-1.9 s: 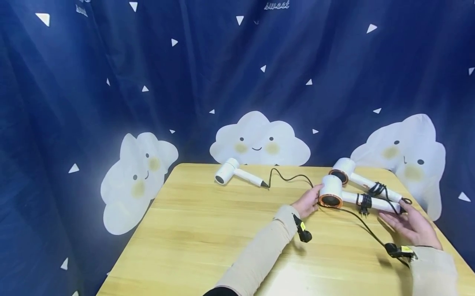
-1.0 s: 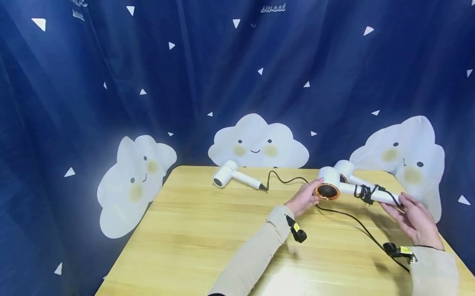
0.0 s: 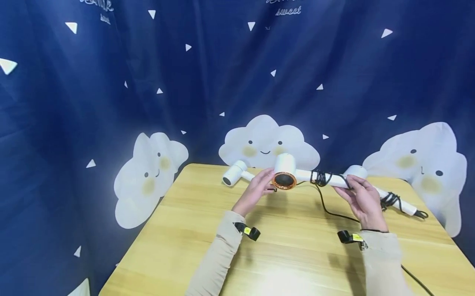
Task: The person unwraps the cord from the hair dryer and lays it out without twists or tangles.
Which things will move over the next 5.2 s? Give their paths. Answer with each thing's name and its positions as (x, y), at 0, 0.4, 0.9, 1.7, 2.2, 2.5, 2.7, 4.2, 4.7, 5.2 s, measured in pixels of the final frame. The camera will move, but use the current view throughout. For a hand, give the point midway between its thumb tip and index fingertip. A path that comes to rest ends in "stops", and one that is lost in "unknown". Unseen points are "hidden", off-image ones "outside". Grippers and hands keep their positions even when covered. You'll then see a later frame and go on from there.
white hair dryer with orange ring and black cord: (304, 175) (282, 179) (266, 184) (260, 189) (256, 188) (258, 192) (261, 195) (259, 193) (255, 188) (254, 189)
left hand: (273, 171) (255, 172) (253, 179) (253, 186) (250, 187) (251, 189) (253, 191) (252, 190) (247, 186) (247, 186)
right hand: (348, 177) (325, 178) (308, 181) (299, 184) (300, 185) (303, 186) (299, 189) (301, 191) (291, 205) (286, 216)

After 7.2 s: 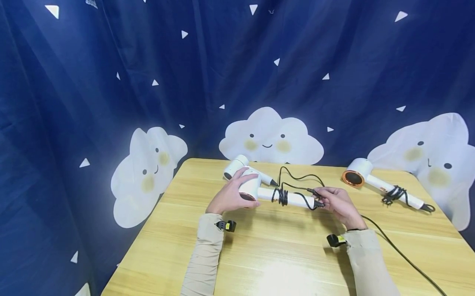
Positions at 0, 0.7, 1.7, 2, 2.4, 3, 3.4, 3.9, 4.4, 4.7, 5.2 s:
white hair dryer with orange ring and black cord: (266, 195) (265, 194) (263, 189) (260, 188) (260, 187) (257, 185) (260, 187) (262, 188) stops
left hand: (257, 191) (257, 189) (254, 187) (253, 185) (252, 184) (249, 183) (251, 184) (253, 185) stops
right hand: (315, 191) (316, 186) (315, 187) (311, 196) (306, 208) (300, 220) (305, 216) (311, 204) (320, 190) (324, 182) (324, 178)

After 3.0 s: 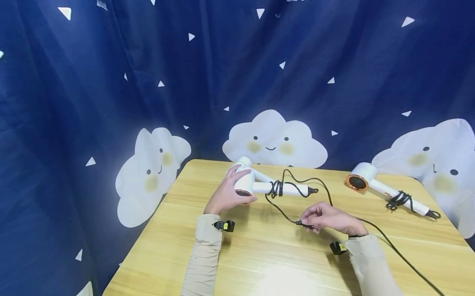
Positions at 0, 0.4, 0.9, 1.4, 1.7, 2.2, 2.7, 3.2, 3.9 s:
right hand: (304, 224) (308, 219) (315, 208) (324, 194) (328, 185) (328, 181) (319, 189) (310, 209) (308, 214)

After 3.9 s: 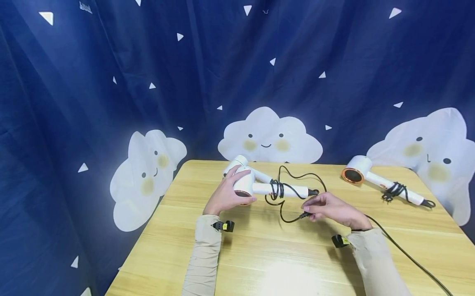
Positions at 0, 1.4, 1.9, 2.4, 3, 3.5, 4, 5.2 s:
right hand: (304, 210) (319, 181) (309, 188) (303, 197) (307, 204) (313, 197) (320, 183) (298, 199)

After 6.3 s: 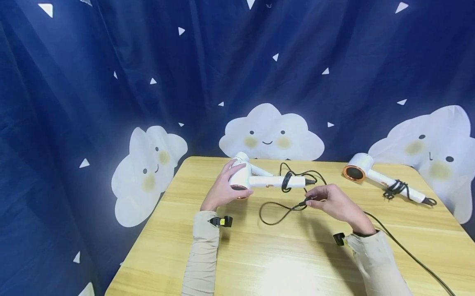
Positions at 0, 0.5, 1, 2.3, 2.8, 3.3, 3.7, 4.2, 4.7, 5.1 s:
right hand: (306, 201) (311, 198) (318, 192) (309, 189) (299, 194) (299, 207) (302, 207) (307, 197) (313, 192) (318, 182)

